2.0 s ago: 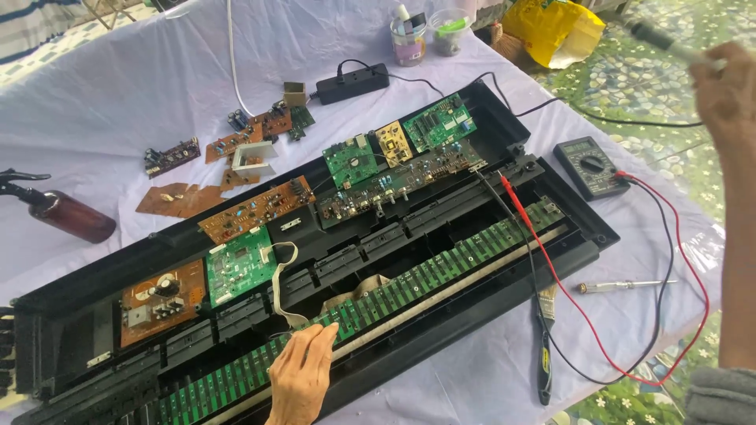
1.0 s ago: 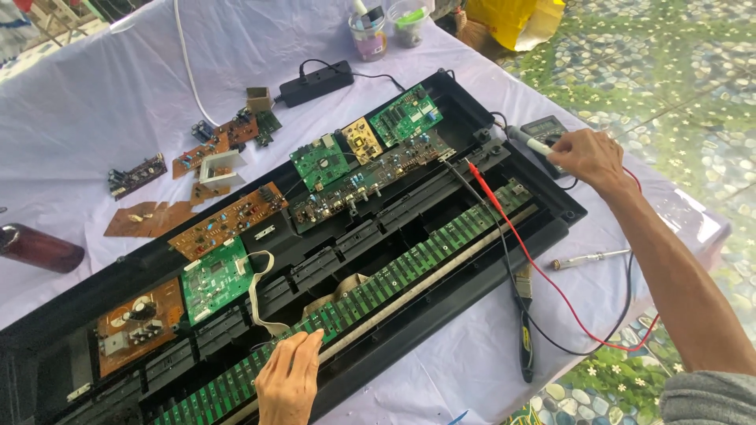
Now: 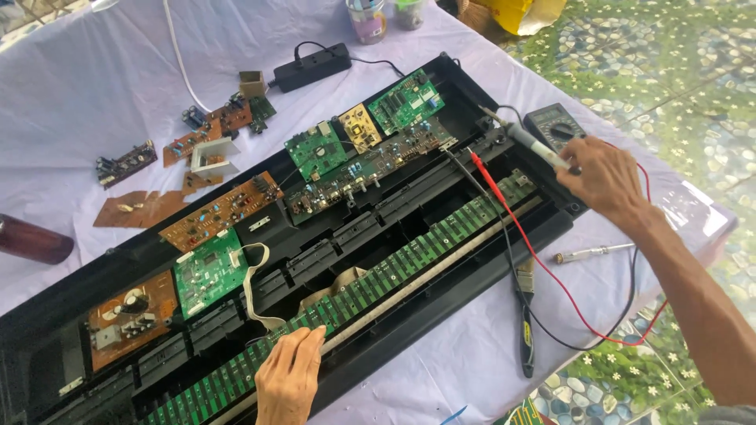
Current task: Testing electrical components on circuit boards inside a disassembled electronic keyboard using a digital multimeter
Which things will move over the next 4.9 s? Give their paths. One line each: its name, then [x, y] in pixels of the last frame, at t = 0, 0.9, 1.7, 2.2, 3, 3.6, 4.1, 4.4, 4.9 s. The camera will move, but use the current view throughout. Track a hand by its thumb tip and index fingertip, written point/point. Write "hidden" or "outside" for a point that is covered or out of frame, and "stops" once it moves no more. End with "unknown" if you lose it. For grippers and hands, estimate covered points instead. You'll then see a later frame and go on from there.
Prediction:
red multimeter probe: [484, 174] [484, 174] [484, 174] [489, 174] [477, 170] [352, 276] [307, 352] [298, 361] [265, 351]
black multimeter probe: [464, 171] [464, 171] [464, 171] [464, 171] [470, 168] [340, 275] [265, 354] [255, 365] [225, 358]
left hand: [318, 343]/[318, 331] [317, 346]/[318, 331] [300, 336]/[299, 326] [286, 330]/[284, 319] [269, 329]/[268, 321] [313, 351]/[311, 329] [311, 357]/[313, 330] [301, 363]/[303, 348] [270, 357]/[277, 342]
right hand: [562, 168]/[567, 159] [560, 179]/[569, 163] [479, 190]/[507, 182] [485, 195]/[506, 185] [481, 191]/[492, 190] [370, 299]/[368, 286] [325, 360]/[333, 355] [357, 366]/[355, 356] [600, 279]/[606, 270]

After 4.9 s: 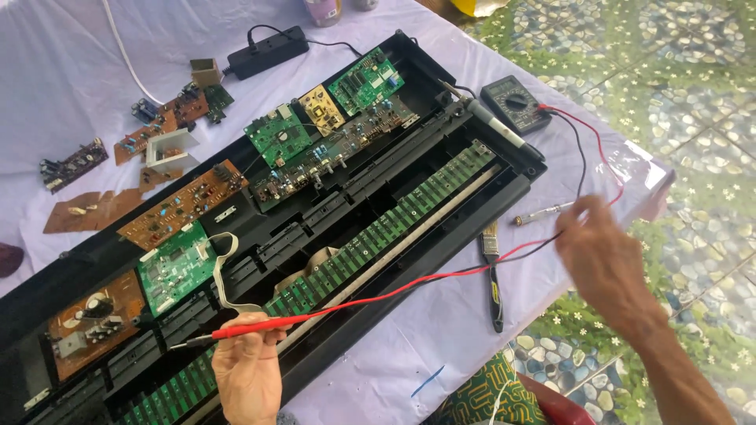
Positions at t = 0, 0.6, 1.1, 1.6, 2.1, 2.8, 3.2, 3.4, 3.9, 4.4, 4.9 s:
red multimeter probe: [246, 329] [215, 307] [237, 294] [246, 160] [292, 149] [302, 162] [299, 168] stops
black multimeter probe: [206, 341] [217, 319] [225, 304] [225, 297] [199, 258] [261, 207] [265, 207] stops
left hand: [252, 335]/[257, 321] [226, 307]/[229, 296] [246, 295]/[246, 284] [236, 299]/[227, 277] [209, 271]/[194, 243] [254, 217]/[253, 211] [262, 217]/[258, 210] stops
right hand: [557, 232]/[562, 224] [463, 210]/[448, 193] [256, 294]/[248, 285] [269, 176]/[258, 169] [306, 147]/[297, 144] [315, 156]/[311, 154] [313, 163]/[312, 161] [313, 162]/[312, 161] [318, 161]/[317, 160] [317, 163]/[315, 161] [314, 165]/[312, 165]

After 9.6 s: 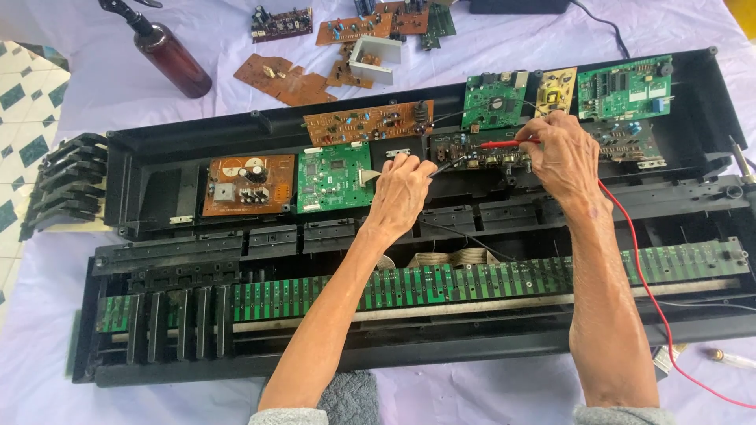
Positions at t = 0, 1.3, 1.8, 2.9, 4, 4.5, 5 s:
red multimeter probe: [503, 144] [485, 146] stops
right hand: [524, 144]/[522, 140] [505, 144]/[503, 141] stops

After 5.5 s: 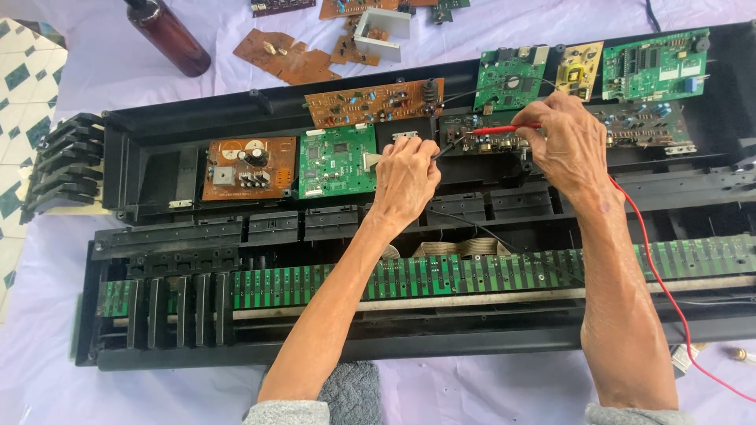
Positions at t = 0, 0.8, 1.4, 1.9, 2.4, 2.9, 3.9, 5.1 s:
red multimeter probe: [496, 130] [516, 126] [514, 128] [514, 129] [513, 128] [513, 128] [511, 122] [498, 124]
right hand: [519, 129]/[519, 125] [539, 122]/[540, 121] [534, 122]/[536, 122] [535, 122]/[536, 123] [534, 123]/[535, 123] [534, 123]/[535, 122] [536, 117]/[535, 119] [518, 128]/[517, 122]

